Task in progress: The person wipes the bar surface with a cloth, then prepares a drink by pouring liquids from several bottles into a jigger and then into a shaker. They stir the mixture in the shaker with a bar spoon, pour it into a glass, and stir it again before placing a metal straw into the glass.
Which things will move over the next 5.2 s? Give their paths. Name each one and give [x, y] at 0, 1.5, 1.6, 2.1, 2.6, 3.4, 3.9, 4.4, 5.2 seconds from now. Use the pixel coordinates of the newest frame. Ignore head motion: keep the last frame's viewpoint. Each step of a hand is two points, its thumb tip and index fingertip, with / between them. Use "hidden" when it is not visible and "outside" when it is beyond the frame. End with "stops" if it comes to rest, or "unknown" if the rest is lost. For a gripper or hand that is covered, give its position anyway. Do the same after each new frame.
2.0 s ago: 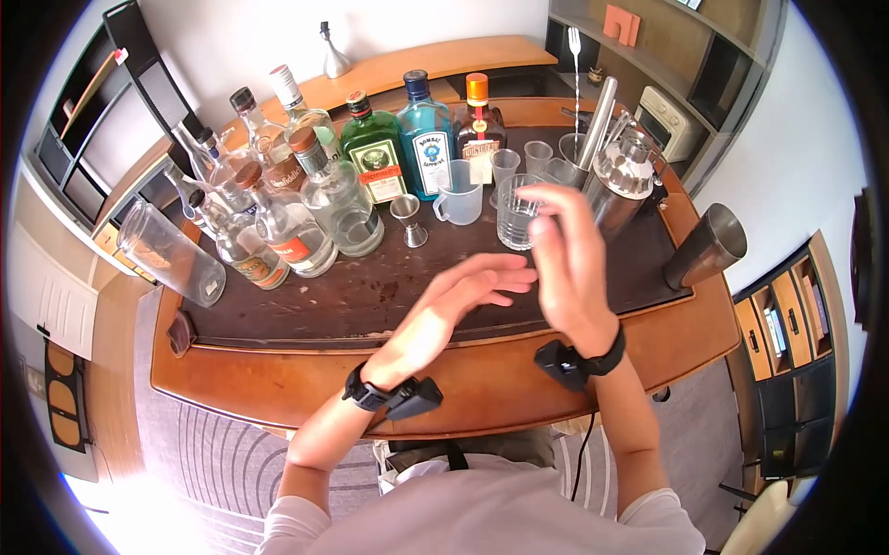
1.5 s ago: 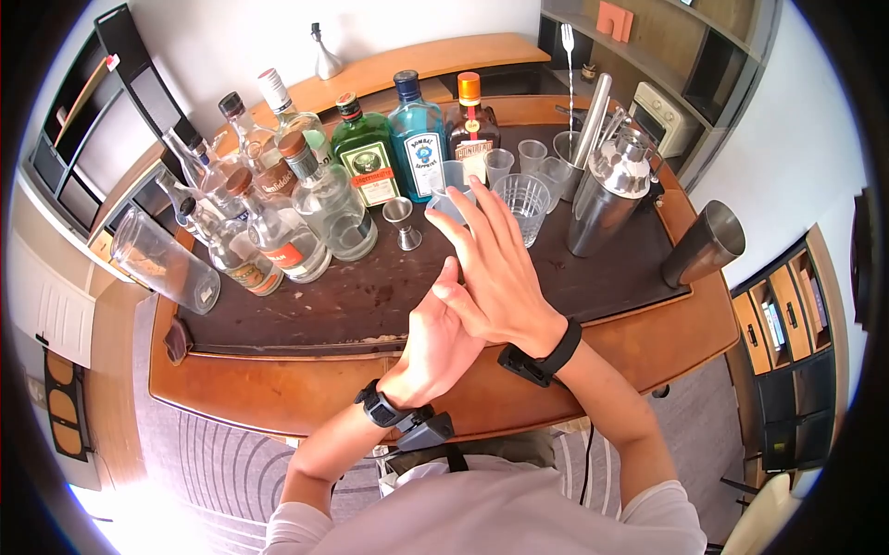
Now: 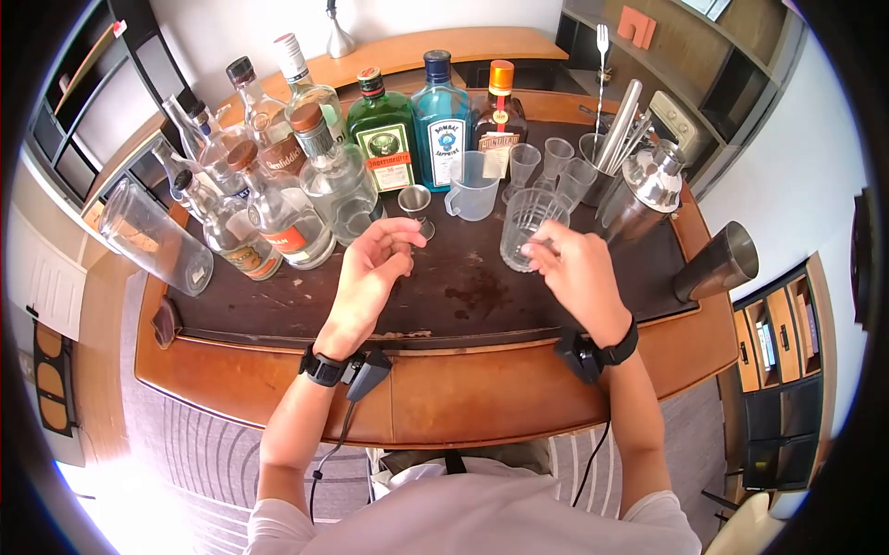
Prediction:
clear cut-pattern rocks glass: [532, 229] [490, 262] [490, 262] [490, 262] [490, 262] [475, 274] stops
twisted metal bar spoon with fork end: [600, 97] [604, 99] [603, 100] [625, 20] [647, 64] [493, 192] [481, 212] [513, 214] [529, 191]
left hand: [409, 259]/[419, 227] [427, 283]/[437, 255] [427, 284]/[437, 254] [431, 286]/[439, 254] [484, 312]/[456, 228] [481, 316]/[456, 242] [470, 318]/[455, 245] stops
right hand: [528, 246]/[539, 250] [595, 78]/[603, 77] [595, 83]/[603, 82] outside/[628, 3] outside/[676, 31] [480, 184]/[489, 194] [447, 215]/[467, 239] [460, 230]/[494, 245] [509, 190]/[512, 208]

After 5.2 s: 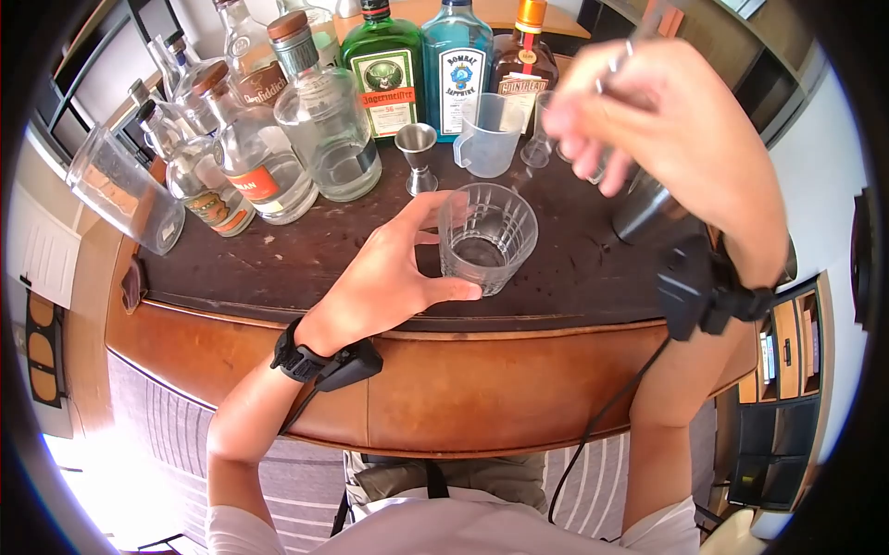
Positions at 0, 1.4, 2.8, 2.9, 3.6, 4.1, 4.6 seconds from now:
twisted metal bar spoon with fork end: [583, 111] [521, 108] [532, 112] [507, 105] [553, 108] [542, 105] [526, 93]
right hand: [558, 102]/[558, 132] [503, 74]/[511, 112] [489, 107]/[496, 148] [496, 75]/[507, 115] [514, 78]/[531, 127] [504, 78]/[511, 142] [502, 66]/[500, 118]

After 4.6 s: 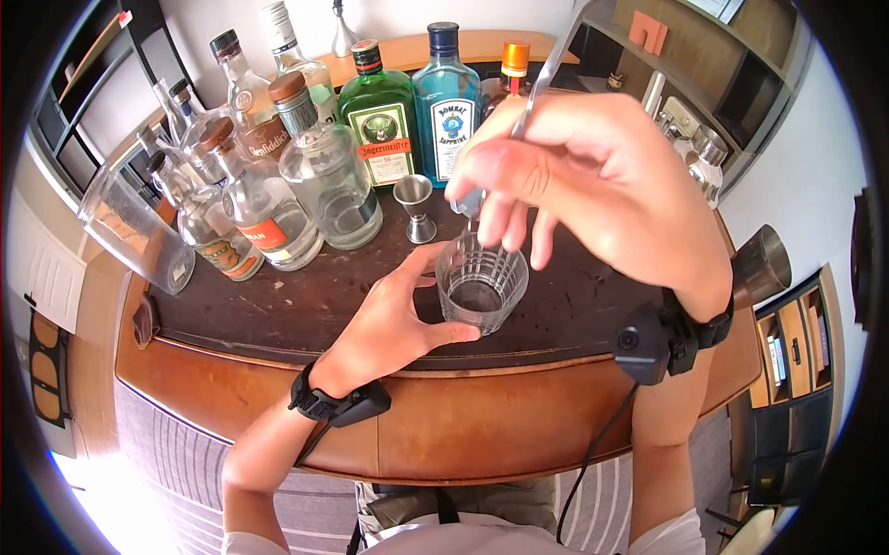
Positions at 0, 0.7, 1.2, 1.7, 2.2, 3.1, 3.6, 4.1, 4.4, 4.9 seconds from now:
twisted metal bar spoon with fork end: [500, 169] [551, 164] [525, 170] [500, 180] [487, 165] [497, 154] [528, 147] [549, 149] [510, 150] [546, 142]
right hand: [475, 151]/[480, 190] [497, 148]/[511, 182] [489, 175]/[496, 204] [466, 183]/[470, 220] [468, 148]/[471, 182] [485, 136]/[479, 176] [509, 114]/[515, 138] [521, 129]/[536, 154] [489, 125]/[500, 151] [524, 100]/[527, 134]

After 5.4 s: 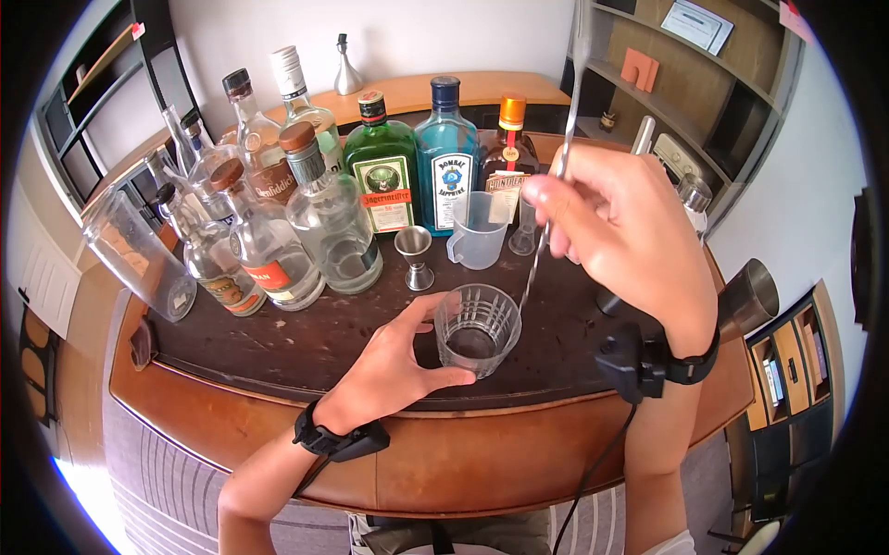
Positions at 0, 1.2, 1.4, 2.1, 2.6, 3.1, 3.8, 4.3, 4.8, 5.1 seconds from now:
twisted metal bar spoon with fork end: [550, 215] [528, 210] [522, 245] [532, 227] [545, 241] [537, 246] [520, 232] [535, 248] [545, 253] [550, 224]
right hand: [529, 187]/[540, 216] [513, 186]/[519, 210] [471, 236]/[486, 264] [525, 182]/[533, 190] [518, 209]/[541, 240] [513, 213]/[533, 251] [514, 191]/[522, 217] [494, 210]/[530, 238] [502, 233]/[511, 256] [526, 189]/[543, 217]

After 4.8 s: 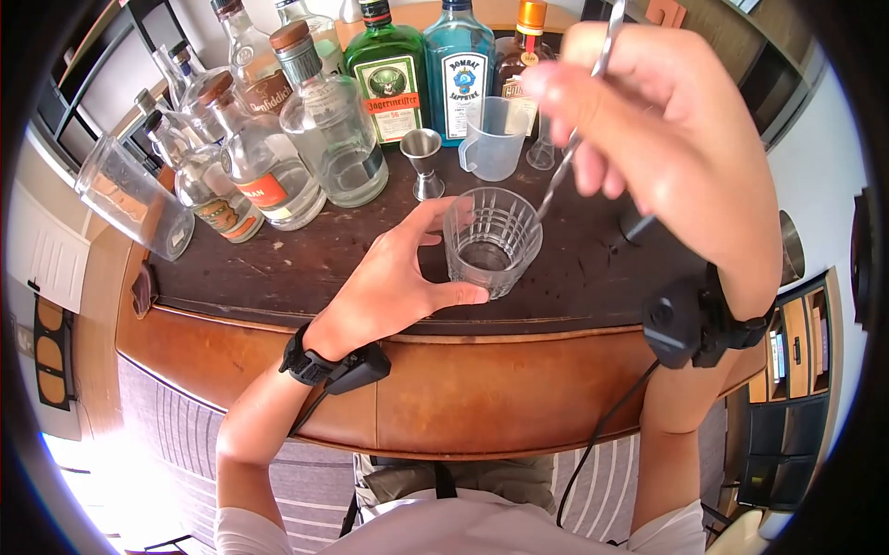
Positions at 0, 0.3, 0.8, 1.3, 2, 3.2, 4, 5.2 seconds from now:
twisted metal bar spoon with fork end: [583, 122] [586, 95] [587, 118] [582, 120] [550, 93] [543, 134] [574, 114] [560, 92]
right hand: [530, 86]/[538, 130] [556, 45]/[576, 91] [541, 52]/[562, 122] [527, 80]/[548, 125] [509, 46]/[534, 104] [489, 99]/[510, 150] [536, 61]/[565, 98] [541, 12]/[555, 76]

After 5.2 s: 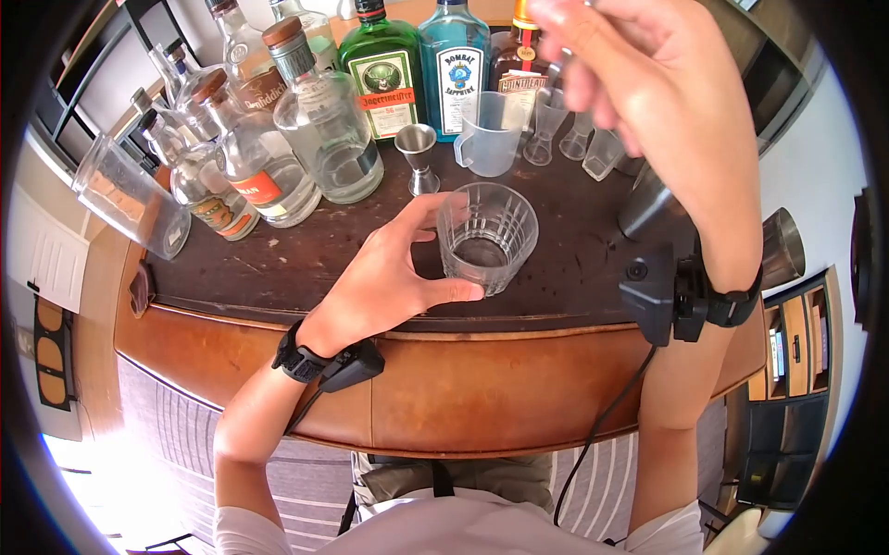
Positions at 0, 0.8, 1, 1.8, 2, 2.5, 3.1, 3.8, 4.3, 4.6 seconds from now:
twisted metal bar spoon with fork end: [553, 83] [505, 87] [584, 93] [528, 107] [518, 113] [537, 116] [506, 118] [548, 119] [502, 109] [550, 113]
right hand: [532, 2]/[548, 67] [479, 17]/[500, 82] [515, 41]/[552, 116] [516, 78]/[529, 91] [507, 97]/[521, 102] [502, 142]/[522, 152] [470, 139]/[479, 166] [490, 141]/[520, 180] [467, 108]/[477, 157] [499, 100]/[521, 149]

